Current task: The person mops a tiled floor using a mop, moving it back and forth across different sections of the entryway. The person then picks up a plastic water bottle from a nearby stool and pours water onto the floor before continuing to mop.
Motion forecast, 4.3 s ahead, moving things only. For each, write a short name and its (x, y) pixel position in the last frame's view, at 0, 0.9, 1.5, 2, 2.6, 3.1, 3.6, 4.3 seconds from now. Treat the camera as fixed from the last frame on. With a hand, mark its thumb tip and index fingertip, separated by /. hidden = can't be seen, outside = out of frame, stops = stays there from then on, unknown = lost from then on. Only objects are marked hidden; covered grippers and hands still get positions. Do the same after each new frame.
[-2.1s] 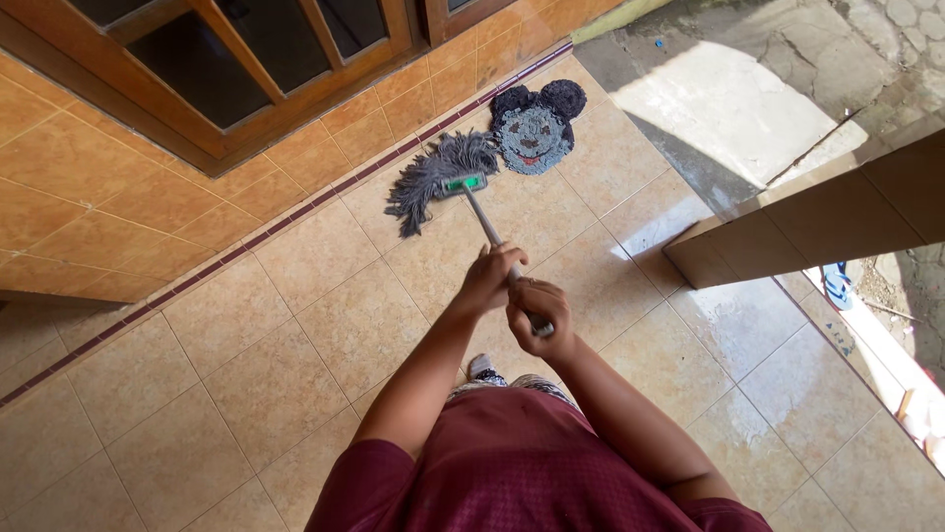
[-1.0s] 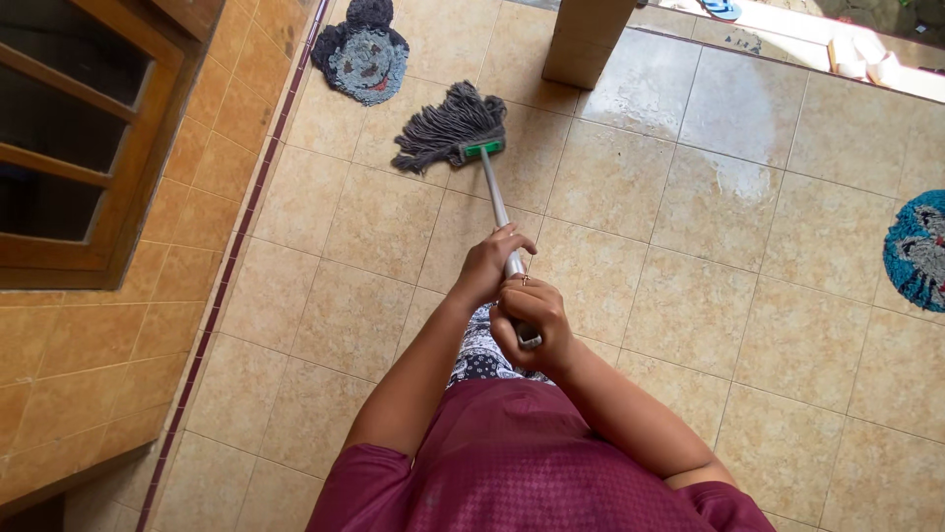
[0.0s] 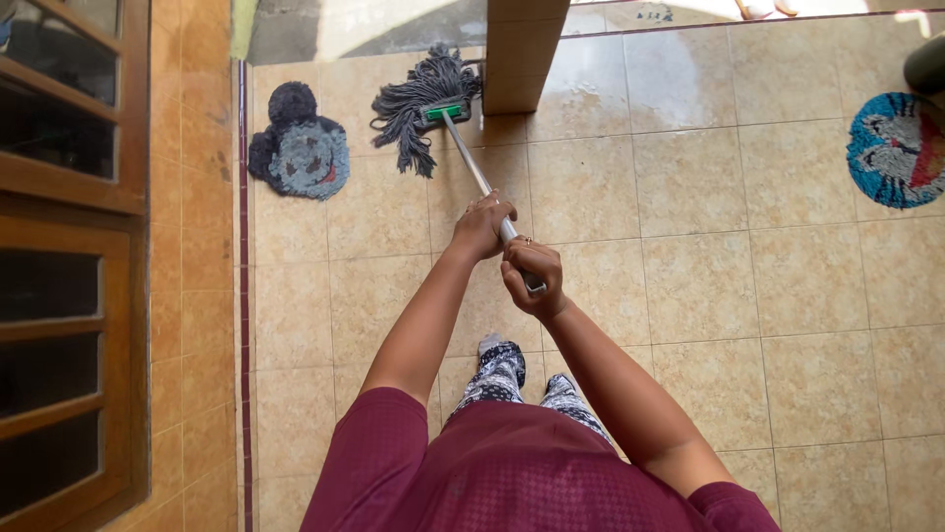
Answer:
gray string mop with white handle: (455, 133) (662, 247) (727, 254) (720, 224) (717, 218) (734, 254) (728, 125) (736, 68)
left hand: (516, 236)/(512, 221) (637, 326)/(642, 314) (701, 343)/(697, 329) (693, 294)/(689, 284) (688, 310)/(684, 292) (708, 349)/(694, 333) (694, 259)/(693, 246) (702, 203)/(708, 188)
right hand: (507, 264)/(516, 270) (636, 396)/(655, 415) (744, 428)/(750, 446) (723, 350)/(733, 364) (723, 377)/(730, 392) (780, 452)/(799, 463) (758, 316)/(765, 328) (779, 224)/(786, 241)

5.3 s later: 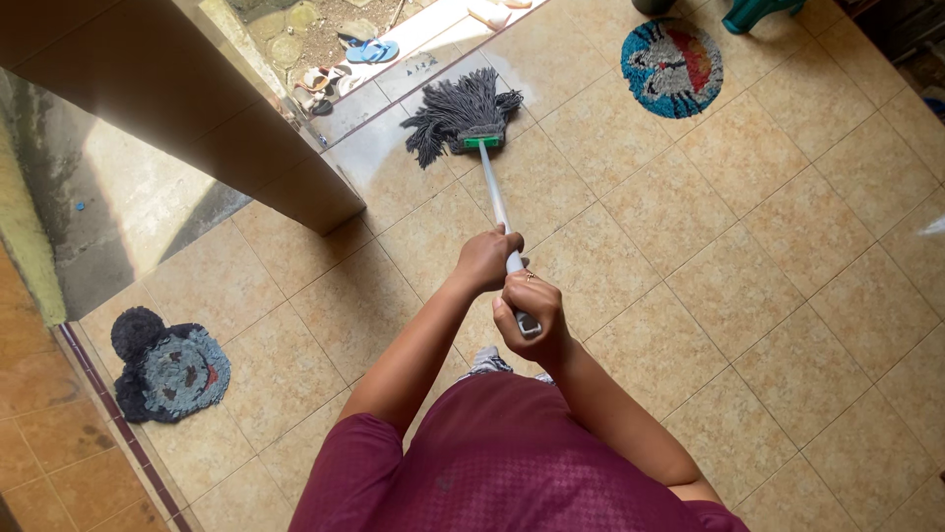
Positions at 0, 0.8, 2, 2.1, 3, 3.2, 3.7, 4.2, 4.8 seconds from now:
gray string mop with white handle: (486, 160) (575, 199) (557, 258) (544, 278) (528, 265) (524, 249) (530, 258) (578, 281) (633, 165)
left hand: (524, 263)/(512, 255) (559, 286)/(562, 281) (593, 356)/(588, 350) (594, 380)/(592, 372) (574, 360)/(570, 351) (561, 336)/(556, 327) (575, 350)/(564, 339) (575, 362)/(585, 347) (633, 262)/(631, 251)
right hand: (503, 300)/(516, 315) (535, 336)/(550, 346) (628, 445)/(647, 451) (648, 483)/(667, 485) (606, 446)/(618, 455) (573, 414)/(583, 424) (598, 422)/(608, 432) (588, 435)/(604, 446) (667, 287)/(681, 300)

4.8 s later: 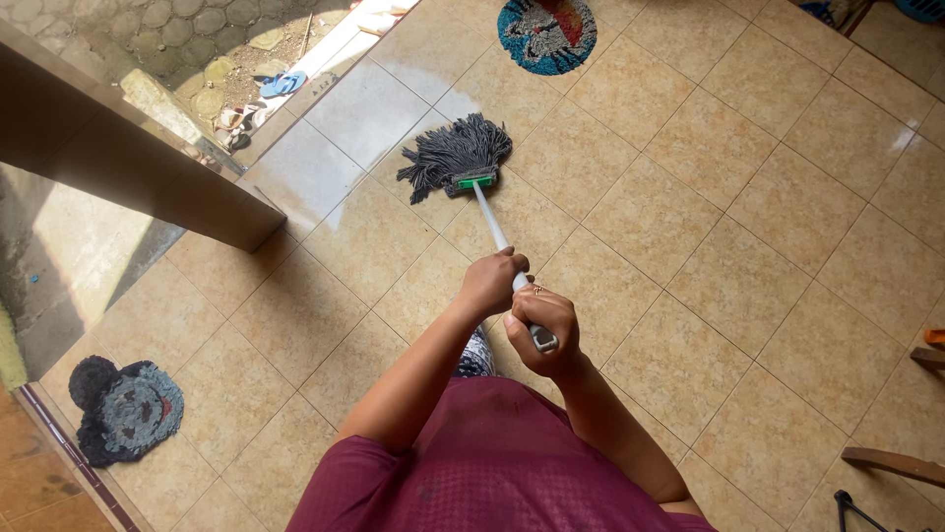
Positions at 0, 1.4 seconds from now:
gray string mop with white handle: (481, 198) outside
left hand: (524, 282)/(522, 271) (514, 93)/(513, 86)
right hand: (512, 316)/(526, 327) (510, 62)/(523, 60)

